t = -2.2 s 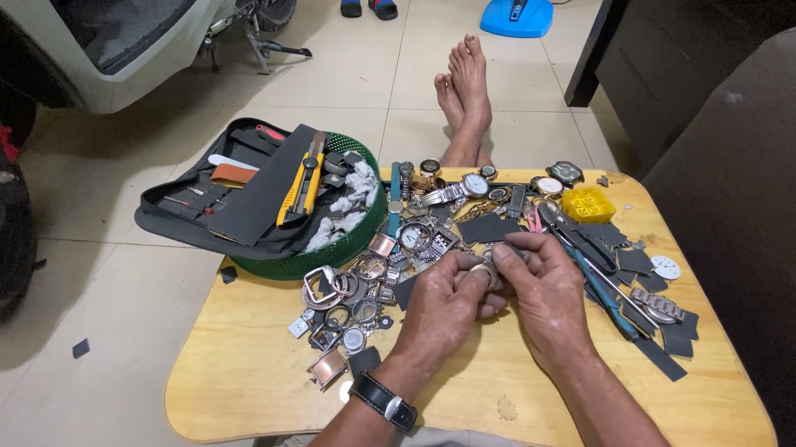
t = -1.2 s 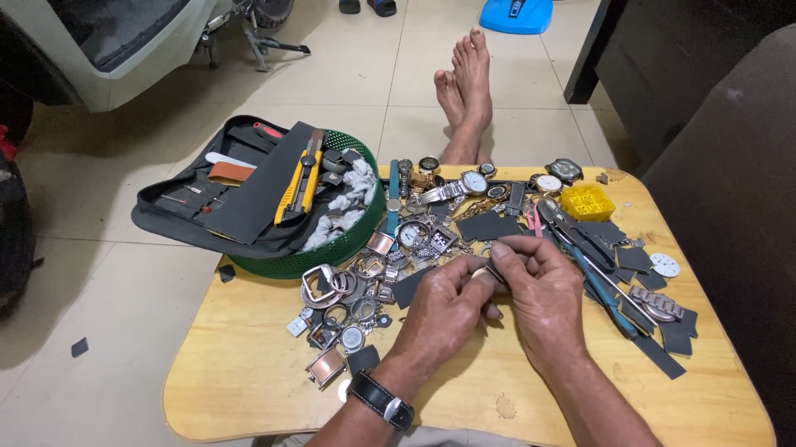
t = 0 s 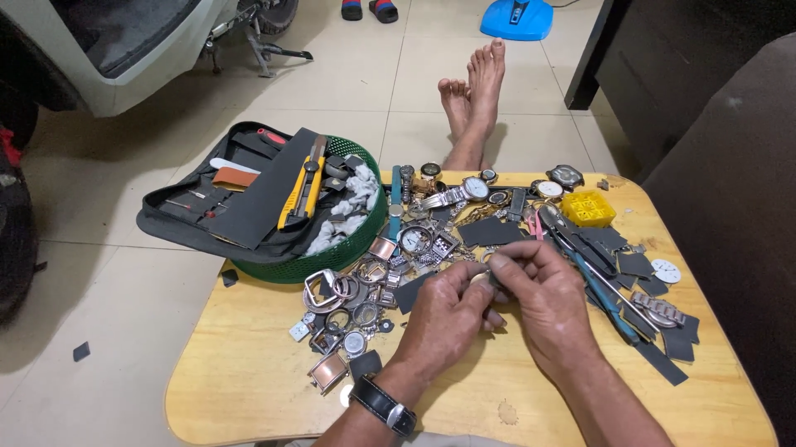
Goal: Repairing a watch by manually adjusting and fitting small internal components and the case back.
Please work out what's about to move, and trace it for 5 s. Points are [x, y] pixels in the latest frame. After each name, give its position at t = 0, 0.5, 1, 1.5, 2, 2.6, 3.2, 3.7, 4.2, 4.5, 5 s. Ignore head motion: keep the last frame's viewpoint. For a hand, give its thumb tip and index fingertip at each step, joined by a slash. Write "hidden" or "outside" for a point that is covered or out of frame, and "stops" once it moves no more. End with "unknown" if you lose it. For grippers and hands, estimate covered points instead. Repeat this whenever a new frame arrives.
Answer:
silver watch with metal link band: [485, 281] [492, 286] [485, 282] [483, 281] [480, 279] [484, 283] [483, 282] [497, 287] [484, 279] [490, 280] [502, 286]
left hand: [488, 284]/[501, 279] [496, 292]/[508, 295] [490, 290]/[501, 283] [486, 287]/[500, 284] [483, 286]/[498, 281] [485, 287]/[498, 282] [484, 288]/[499, 278] [494, 303]/[508, 294] [487, 287]/[498, 285] [488, 292]/[501, 290] [490, 295]/[503, 291]
right hand: [497, 266]/[497, 256] [501, 257]/[508, 249] [496, 258]/[501, 245] [495, 266]/[503, 246] [492, 269]/[504, 241] [495, 268]/[506, 244] [495, 265]/[508, 238] [505, 257]/[517, 242] [492, 273]/[500, 240] [497, 263]/[495, 247] [513, 253]/[516, 241]

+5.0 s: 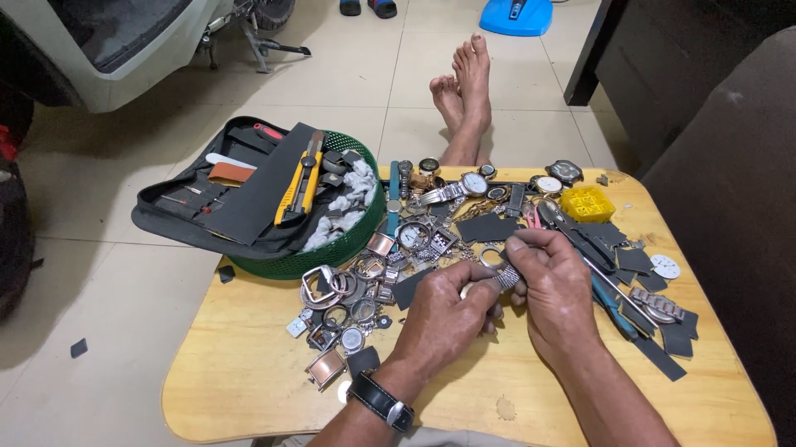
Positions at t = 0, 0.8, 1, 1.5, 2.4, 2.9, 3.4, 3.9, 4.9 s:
silver watch with metal link band: [501, 281] [486, 267] [481, 271] [485, 268] [482, 272] [489, 278] [495, 285] [487, 283] [488, 282]
left hand: [488, 289]/[502, 285] [485, 276]/[497, 281] [480, 271]/[495, 280] [477, 276]/[494, 284] [483, 282]/[503, 274] [491, 288]/[505, 295] [491, 299]/[510, 286] stops
right hand: [512, 247]/[515, 235] [515, 248]/[521, 240] [483, 257]/[494, 252] [504, 250]/[510, 245] [489, 263]/[494, 250] [499, 266]/[513, 237] [499, 256]/[511, 234] [487, 267]/[503, 225] [496, 253]/[502, 241]

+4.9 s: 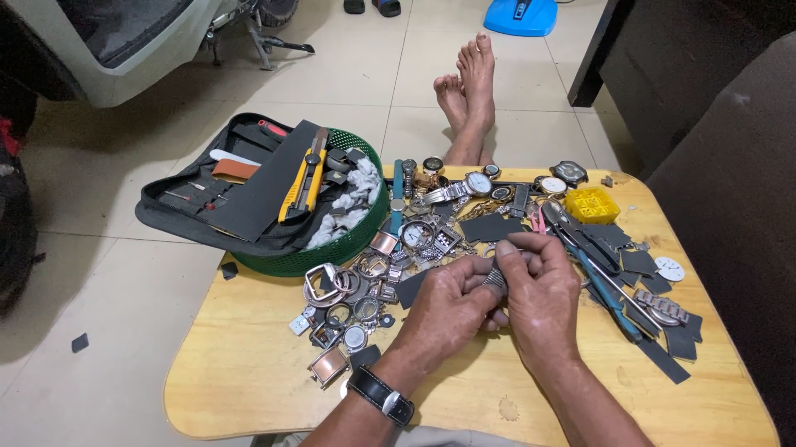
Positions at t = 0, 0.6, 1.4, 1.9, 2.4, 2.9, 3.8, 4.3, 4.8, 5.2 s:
left hand: [494, 295]/[507, 277] [495, 296]/[509, 283] [499, 292]/[508, 291] [495, 284]/[496, 266] [493, 288]/[499, 269] [493, 286]/[498, 265] [502, 299]/[501, 291] [509, 298]/[511, 301] [500, 297]/[511, 293] [491, 282]/[504, 286]
right hand: [502, 252]/[508, 241] [497, 255]/[512, 238] [517, 249]/[529, 240] [500, 255]/[513, 235] [505, 253]/[511, 242] [500, 260]/[516, 237] [513, 259]/[527, 236] [509, 262]/[513, 242] [519, 251]/[514, 236] [503, 265]/[503, 235]

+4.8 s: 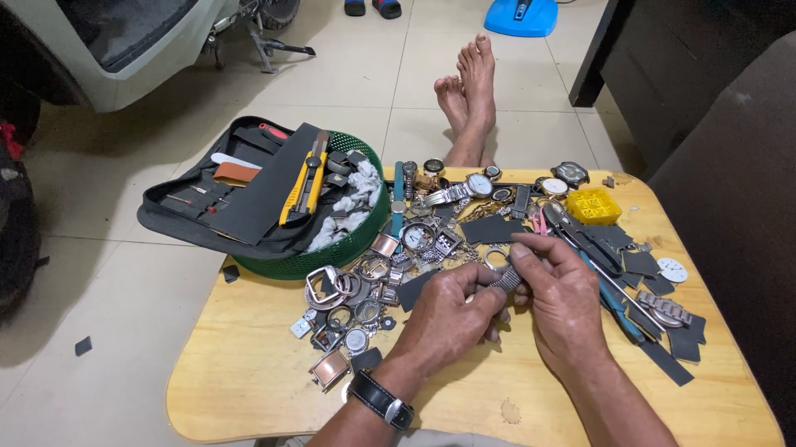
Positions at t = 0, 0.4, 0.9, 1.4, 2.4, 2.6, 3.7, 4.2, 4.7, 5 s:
silver watch with metal link band: [504, 283] [493, 277] [494, 277] [491, 276] [491, 279] [484, 284] [479, 284] [483, 281] stops
small dark sandpaper piece: hidden hidden hidden hidden [502, 280] [500, 277] [491, 259] hidden hidden hidden
left hand: [497, 299]/[508, 295] [488, 284]/[501, 288] [486, 283]/[498, 288] [486, 283]/[500, 288] [486, 283]/[501, 283] [509, 287]/[506, 288] [488, 296]/[501, 258] [490, 292]/[479, 247] stops
right hand: [516, 253]/[511, 238] [500, 267]/[500, 237] [509, 262]/[502, 242] [500, 267]/[500, 239] [504, 263]/[506, 242] [504, 264]/[514, 237] [494, 271]/[496, 242] [503, 265]/[512, 243] [496, 273]/[505, 242] [497, 272]/[498, 251]

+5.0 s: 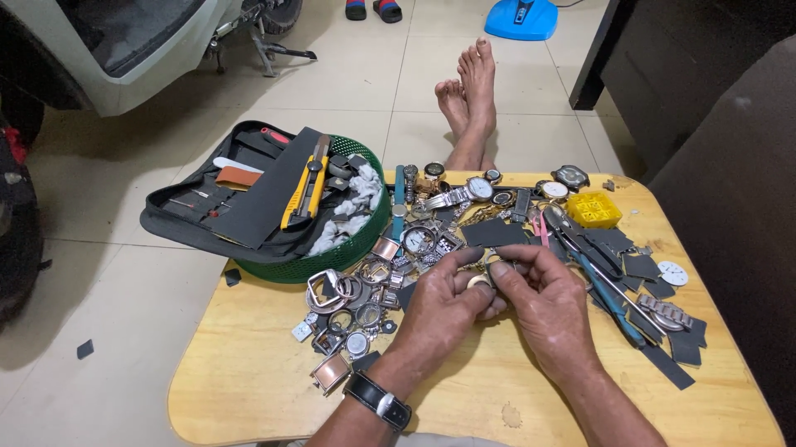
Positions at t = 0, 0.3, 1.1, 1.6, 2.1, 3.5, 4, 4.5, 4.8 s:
silver watch with metal link band: [483, 279] [485, 284] [489, 286] [490, 285] [493, 286] [501, 289] [495, 281] stops
left hand: [487, 293]/[478, 249] [485, 290]/[487, 260] [486, 292]/[491, 264] [495, 297]/[503, 273] [490, 293]/[502, 273] [500, 302]/[504, 301] [489, 290]/[499, 293] stops
right hand: [498, 275]/[498, 254] [498, 270]/[490, 245] [510, 264]/[517, 248] [510, 263]/[519, 245] [515, 260]/[518, 249] [515, 261]/[519, 244] [509, 267]/[507, 245] [508, 268]/[511, 243] [510, 267]/[509, 250]

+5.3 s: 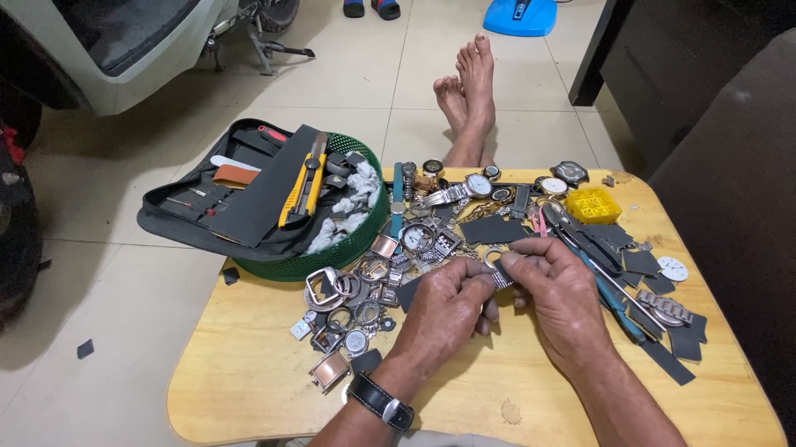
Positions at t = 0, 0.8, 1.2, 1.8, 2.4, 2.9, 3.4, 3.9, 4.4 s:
silver watch with metal link band: [499, 278] [502, 280] [494, 276] [485, 282] [482, 289] [484, 284] [489, 283] [489, 286] [479, 287]
small dark sandpaper piece: [502, 268] [508, 262] [510, 262] [494, 270] [486, 267] [491, 269] [499, 271] [500, 266] [485, 276]
left hand: [490, 281]/[497, 291] [496, 290]/[504, 300] [490, 285]/[501, 284] [485, 287]/[502, 281] [486, 283]/[505, 277] [490, 292]/[500, 293] [495, 296]/[507, 284] stops
right hand: [511, 265]/[514, 247] [516, 259]/[521, 242] [520, 258]/[517, 246] [502, 264]/[501, 255] [494, 264]/[488, 244] [498, 267]/[501, 248] [502, 263]/[502, 242] [506, 261]/[507, 246] [490, 273]/[499, 240]

